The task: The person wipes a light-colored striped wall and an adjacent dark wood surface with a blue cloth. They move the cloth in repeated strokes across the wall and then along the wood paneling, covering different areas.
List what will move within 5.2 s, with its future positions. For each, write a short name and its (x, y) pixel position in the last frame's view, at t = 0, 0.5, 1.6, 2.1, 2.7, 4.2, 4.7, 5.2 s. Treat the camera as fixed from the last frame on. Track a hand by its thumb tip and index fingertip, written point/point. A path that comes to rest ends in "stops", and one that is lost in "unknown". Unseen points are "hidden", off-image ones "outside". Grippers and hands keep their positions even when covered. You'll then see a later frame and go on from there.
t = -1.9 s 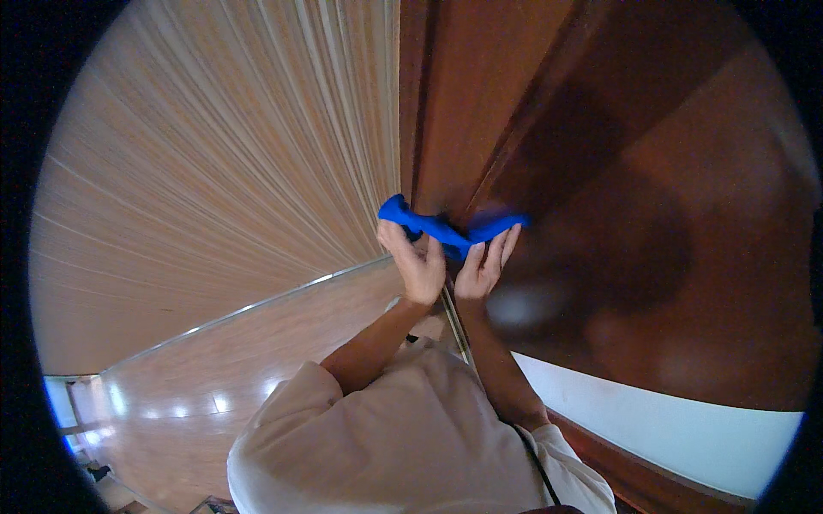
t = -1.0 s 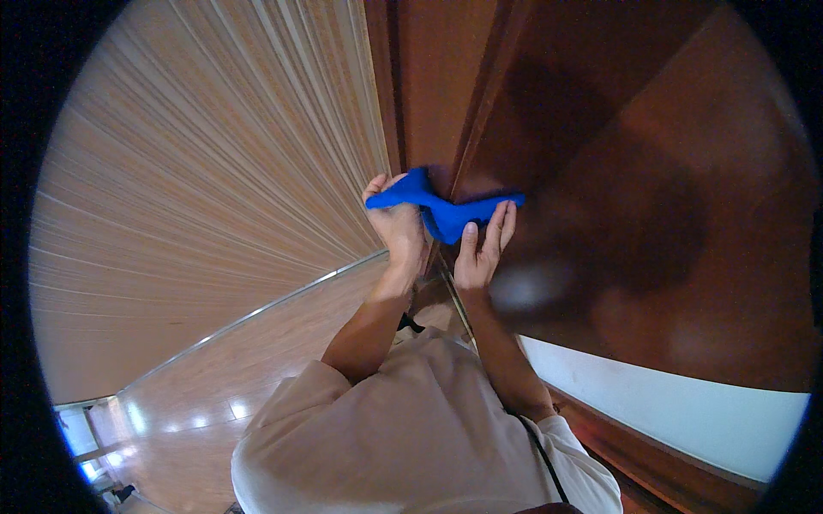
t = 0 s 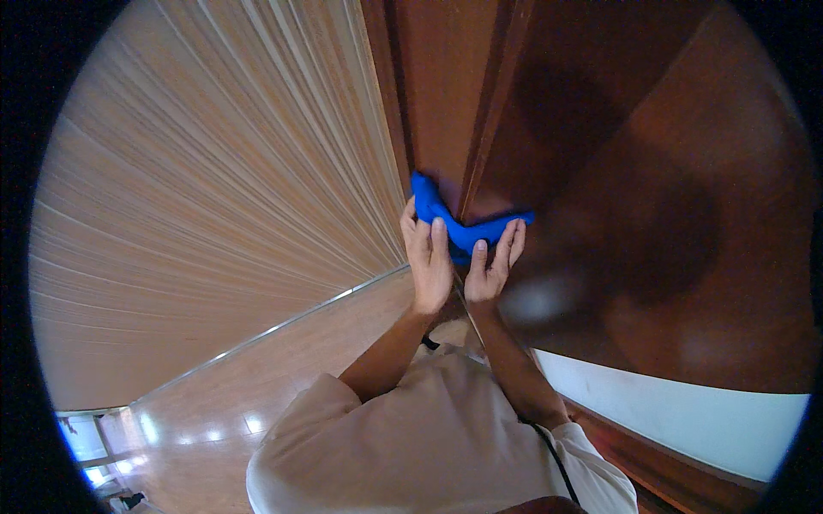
blue cloth: (459, 233) (460, 232) (459, 215) (447, 184) (482, 162) (532, 216) (547, 201) (494, 234)
left hand: (439, 222)/(432, 209) (439, 223)/(434, 210) (456, 220)/(435, 172) (426, 191)/(402, 142) (470, 175)/(448, 121) (529, 203)/(523, 158) (527, 240)/(540, 210) (472, 205)/(462, 151)
right hand: (482, 243)/(516, 220) (488, 238)/(522, 215) (483, 220)/(498, 180) (464, 197)/(473, 152) (511, 181)/(514, 134) (538, 227)/(545, 207) (555, 262)/(557, 228) (499, 253)/(540, 236)

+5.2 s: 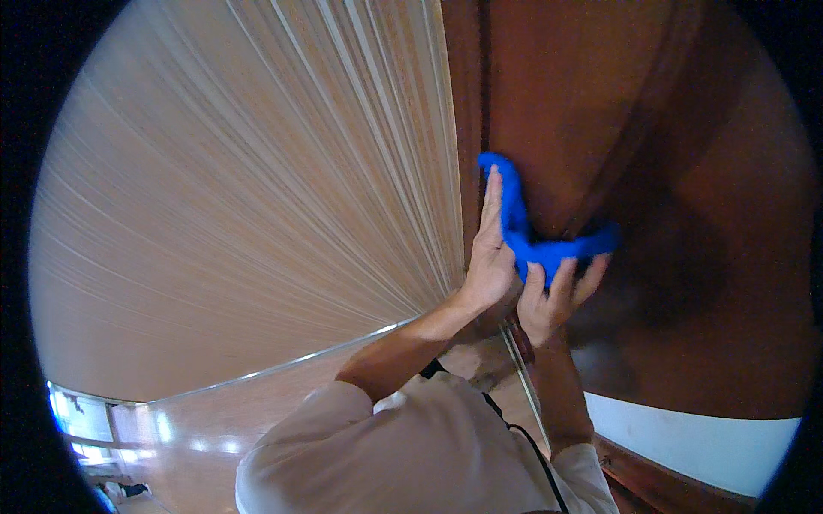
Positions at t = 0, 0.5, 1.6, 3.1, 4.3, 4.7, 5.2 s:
blue cloth: (532, 249) (571, 195) (642, 108) (552, 116) (498, 229) (482, 255) (451, 245)
left hand: (516, 230)/(507, 189) (539, 207)/(542, 162) (602, 100)/(618, 48) (533, 103)/(527, 62) (510, 236)/(501, 209) (482, 260)/(477, 249) (422, 263)/(414, 251)
right hand: (537, 263)/(564, 247) (562, 264)/(604, 254) (617, 209)/(646, 196) (554, 212)/(548, 202) (502, 251)/(496, 242) (484, 267)/(477, 259) (476, 235)/(472, 232)

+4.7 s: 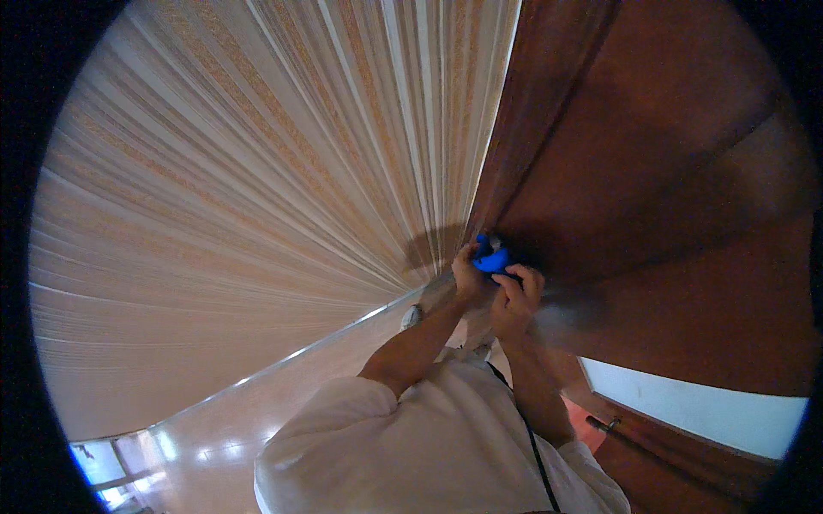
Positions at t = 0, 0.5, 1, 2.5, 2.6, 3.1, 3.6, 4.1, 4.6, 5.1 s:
blue cloth: (490, 260) (459, 255) (456, 245) (444, 235) (436, 229) (437, 219) (450, 224) (481, 229) (477, 200) (435, 213)
left hand: (482, 257)/(475, 245) (422, 277)/(411, 263) (418, 274)/(410, 268) (400, 260)/(407, 261) (409, 262)/(419, 264) (403, 247)/(416, 248) (409, 254)/(420, 253) (418, 250)/(435, 245) (410, 222)/(427, 216) (358, 249)/(380, 237)
right hand: (505, 284)/(497, 277) (491, 244)/(485, 242) (479, 241)/(501, 226) (472, 212)/(474, 213) (457, 219)/(457, 219) (462, 194)/(467, 188) (473, 201)/(480, 199) (511, 195)/(521, 193) (508, 159)/(518, 164) (469, 164)/(489, 162)

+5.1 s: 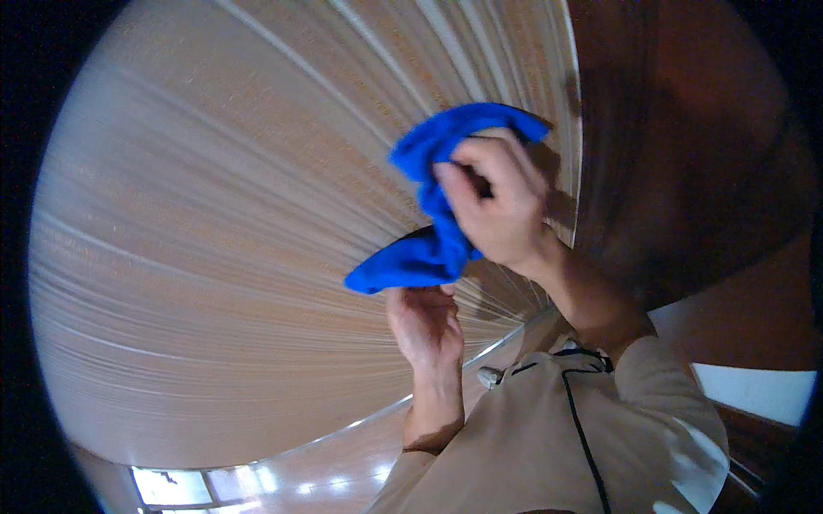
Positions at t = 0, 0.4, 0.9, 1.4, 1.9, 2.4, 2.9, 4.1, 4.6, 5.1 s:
blue cloth: (441, 212) (373, 193) (327, 212) (399, 242) (455, 242) (487, 244) (492, 256) (526, 278) (504, 247) (478, 179)
left hand: (391, 262)/(410, 248) (346, 255)/(368, 235) (341, 312)/(353, 285) (404, 301)/(412, 302) (458, 288)/(462, 279) (478, 287)/(491, 286) (486, 295)/(496, 293) (488, 297)/(494, 299) (457, 278)/(464, 288) (432, 247)/(448, 260)
right hand: (443, 156)/(457, 147) (380, 124)/(378, 102) (319, 250)/(312, 239) (399, 258)/(399, 249) (465, 246)/(471, 233) (499, 246)/(502, 238) (498, 266)/(500, 259) (548, 241)/(549, 231) (534, 185)/(538, 169) (507, 87)/(510, 65)

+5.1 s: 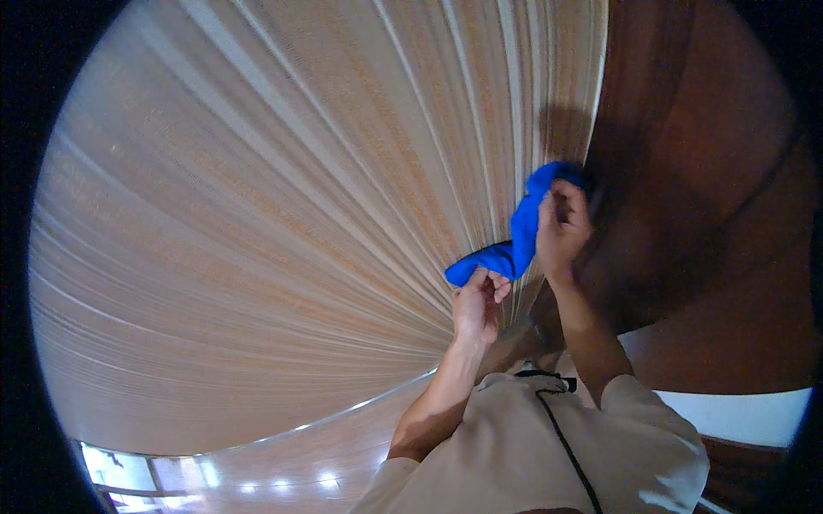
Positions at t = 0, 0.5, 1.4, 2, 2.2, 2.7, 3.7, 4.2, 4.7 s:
blue cloth: (522, 231) (497, 244) (292, 308) (326, 376) (412, 372) (447, 360) (420, 371) (417, 368) (383, 382)
left hand: (483, 262)/(494, 271) (457, 270)/(472, 277) (338, 373)/(355, 359) (356, 392)/(363, 381) (391, 380)/(393, 385) (420, 369)/(424, 370) (387, 381)/(392, 378) (378, 382)/(383, 383) (345, 396)/(356, 399)
right hand: (549, 189)/(553, 177) (534, 173)/(543, 150) (284, 312)/(244, 299) (312, 389)/(288, 388) (419, 334)/(419, 317) (457, 338)/(459, 327) (431, 347)/(432, 340) (438, 338)/(441, 331) (397, 348)/(401, 337)

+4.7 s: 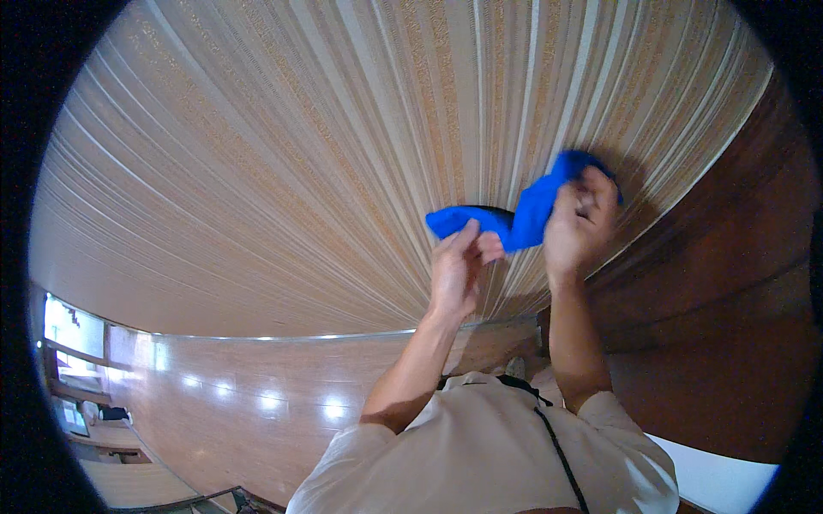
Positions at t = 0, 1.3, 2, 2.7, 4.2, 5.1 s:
blue cloth: (529, 215) (453, 210) (405, 222) (427, 272) (448, 287) (389, 279)
left hand: (468, 228)/(479, 233) (403, 231)/(422, 239) (389, 247)/(396, 262) (408, 276)/(414, 287) (429, 292)/(432, 293) (384, 290)/(383, 292)
right hand: (563, 182)/(573, 172) (493, 137)/(496, 118) (427, 190)/(422, 170) (444, 249)/(443, 243) (460, 271)/(461, 267) (401, 266)/(400, 260)

